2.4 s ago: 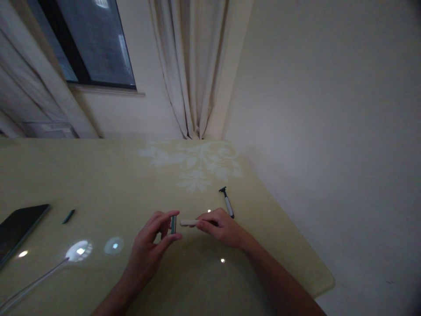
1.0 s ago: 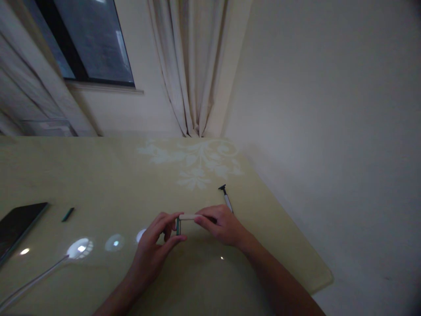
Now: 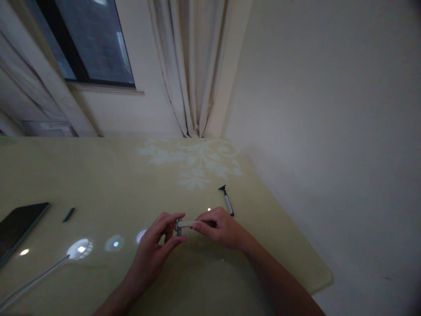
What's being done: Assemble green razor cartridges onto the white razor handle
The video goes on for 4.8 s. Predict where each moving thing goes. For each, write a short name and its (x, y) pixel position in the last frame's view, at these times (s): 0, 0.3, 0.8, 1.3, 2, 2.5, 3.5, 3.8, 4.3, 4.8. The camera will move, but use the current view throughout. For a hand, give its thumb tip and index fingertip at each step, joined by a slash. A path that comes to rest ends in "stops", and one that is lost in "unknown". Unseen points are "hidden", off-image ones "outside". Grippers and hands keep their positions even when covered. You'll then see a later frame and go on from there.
green razor cartridge: (179, 227) (178, 228) (177, 225) (177, 225) (178, 224) (178, 225) (177, 221) (177, 221) (175, 217) (179, 203)
white toothbrush with dark bristles: (199, 224) (198, 227) (200, 224) (197, 230) (196, 230) (201, 225) (197, 227) (196, 225) (195, 218) (199, 204)
left hand: (183, 231)/(184, 214) (182, 231)/(183, 215) (181, 230)/(182, 214) (181, 230)/(183, 214) (181, 229)/(183, 213) (181, 229)/(183, 213) (181, 227)/(182, 212) (180, 225)/(181, 210) (180, 222)/(181, 208) (188, 208)/(184, 195)
right hand: (195, 224)/(203, 235) (195, 228)/(201, 237) (193, 230)/(198, 239) (194, 231)/(191, 238) (193, 230)/(191, 238) (194, 229)/(196, 238) (192, 228)/(204, 236) (191, 223)/(201, 234) (188, 220)/(198, 228) (195, 204)/(194, 214)

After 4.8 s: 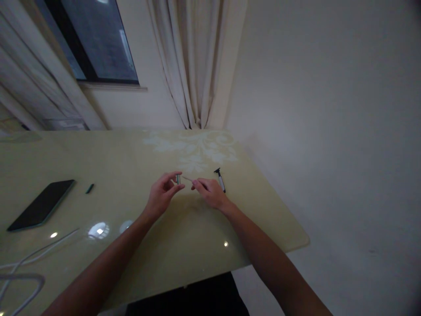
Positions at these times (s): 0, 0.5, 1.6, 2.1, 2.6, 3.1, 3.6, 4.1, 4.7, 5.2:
green razor cartridge: (178, 180) (192, 174) (187, 178) (188, 182) (189, 181) (190, 183) (191, 186) (191, 184) stops
white toothbrush with dark bristles: (195, 183) (204, 179) (204, 181) (203, 183) (205, 183) (206, 183) (205, 185) (210, 182) (205, 186) (204, 190)
left hand: (185, 184)/(182, 174) (197, 176)/(193, 168) (193, 183)/(190, 171) (193, 184)/(191, 173) stops
right hand: (192, 182)/(192, 192) (200, 176)/(201, 187) (200, 180)/(201, 193) (201, 180)/(201, 192) (201, 181)/(204, 193) (202, 181)/(205, 193) (201, 183)/(207, 195) (204, 182)/(209, 194) (201, 185)/(206, 197) (200, 186)/(204, 198)

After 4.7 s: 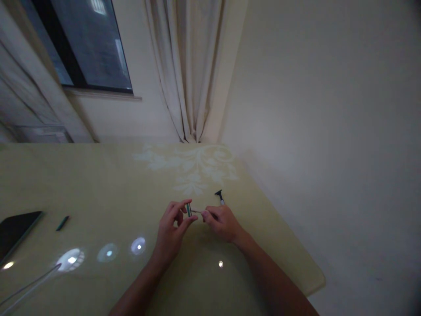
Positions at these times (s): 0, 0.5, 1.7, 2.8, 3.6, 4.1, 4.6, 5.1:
green razor cartridge: (189, 210) (188, 210) (192, 215) stops
white toothbrush with dark bristles: (206, 213) (205, 219) (209, 216) (209, 219) (209, 221) (210, 215) (211, 211) (211, 209)
left hand: (194, 214)/(191, 200) (194, 214)/(191, 201) (196, 219)/(194, 205) (196, 220)/(196, 205) (198, 222)/(198, 207) stops
right hand: (202, 214)/(206, 226) (201, 216)/(205, 228) (203, 215)/(207, 228) (202, 218)/(212, 229) (203, 222)/(216, 232) (203, 216)/(216, 227) (205, 212)/(212, 222) (206, 210)/(209, 216)

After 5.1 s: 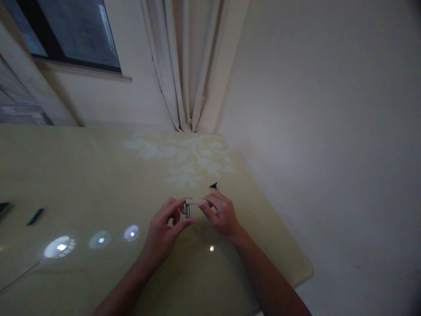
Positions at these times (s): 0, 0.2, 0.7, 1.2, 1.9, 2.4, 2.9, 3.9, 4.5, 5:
green razor cartridge: (187, 211) (188, 211) (182, 206) (183, 208) (185, 211) (182, 207) (181, 207) (183, 208) (193, 212) (204, 192)
white toothbrush with dark bristles: (205, 203) (205, 202) (207, 200) (201, 206) (202, 204) (206, 200) (201, 207) (206, 201) (232, 179) (228, 181)
left hand: (192, 216)/(190, 200) (192, 216)/(190, 200) (187, 211)/(187, 197) (188, 212)/(187, 197) (189, 214)/(188, 198) (188, 212)/(186, 197) (188, 212)/(185, 197) (189, 213)/(187, 199) (197, 218)/(198, 203) (209, 198)/(208, 188)
right hand: (200, 203)/(203, 209) (202, 202)/(202, 207) (200, 200)/(201, 207) (196, 206)/(195, 203) (196, 206)/(194, 199) (197, 204)/(195, 198) (196, 210)/(194, 203) (198, 204)/(195, 201) (233, 176)/(225, 177) (227, 180)/(222, 180)

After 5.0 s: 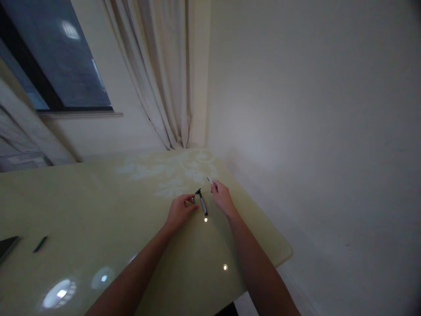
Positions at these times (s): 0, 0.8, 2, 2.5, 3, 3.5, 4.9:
green razor cartridge: (193, 200) (193, 205) (196, 205) (196, 205) hidden hidden (145, 219)
white toothbrush with dark bristles: (214, 186) (212, 194) (204, 204) (179, 209) (160, 219) (163, 215) (160, 221)
white and black razor handle: (203, 205) (203, 205) (203, 205) (184, 212) (166, 217) (168, 214) (170, 211)
dark razor cartridge: (198, 190) (198, 190) (198, 190) (170, 200) (155, 205) (160, 200) (166, 194)
left hand: (197, 205)/(196, 196) (197, 208)/(195, 200) (171, 236)/(173, 231) (164, 228)/(163, 215) (163, 220)/(164, 210) (163, 218)/(165, 213) (151, 217)/(149, 221)
right hand: (212, 185)/(208, 186) (210, 192)/(209, 196) (207, 200)/(205, 198) (186, 207)/(185, 203) (168, 211)/(167, 203) (171, 210)/(170, 206) (167, 205)/(172, 205)

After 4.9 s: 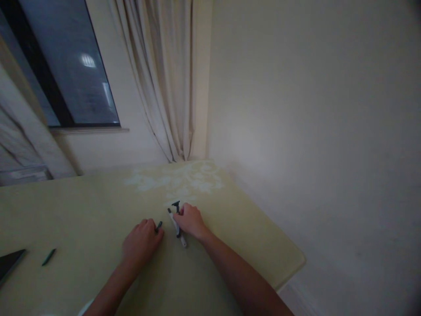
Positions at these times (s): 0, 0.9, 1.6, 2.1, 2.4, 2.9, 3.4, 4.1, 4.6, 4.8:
white and black razor handle: (178, 221) (194, 207) (198, 211) (191, 222) (189, 226) (189, 225) (188, 224) (193, 218) (213, 199) (215, 197)
dark razor cartridge: (176, 203) (182, 198) (190, 197) (178, 215) (175, 224) (175, 224) (174, 222) (174, 221) (204, 213) (206, 213)
left hand: (159, 228)/(156, 233) (166, 224)/(163, 219) (167, 234)/(168, 226) (178, 230)/(175, 211) (179, 231)/(177, 217) (179, 229)/(175, 217) (176, 228)/(174, 215) (179, 225)/(175, 214) (206, 218)/(204, 217) (207, 216)/(206, 215)
right hand: (175, 216)/(179, 216) (186, 206)/(186, 208) (194, 198)/(192, 212) (185, 215)/(186, 228) (183, 221)/(186, 233) (182, 220)/(186, 232) (182, 219)/(185, 233) (188, 209)/(186, 223) (214, 186)/(207, 198) (216, 185)/(209, 196)

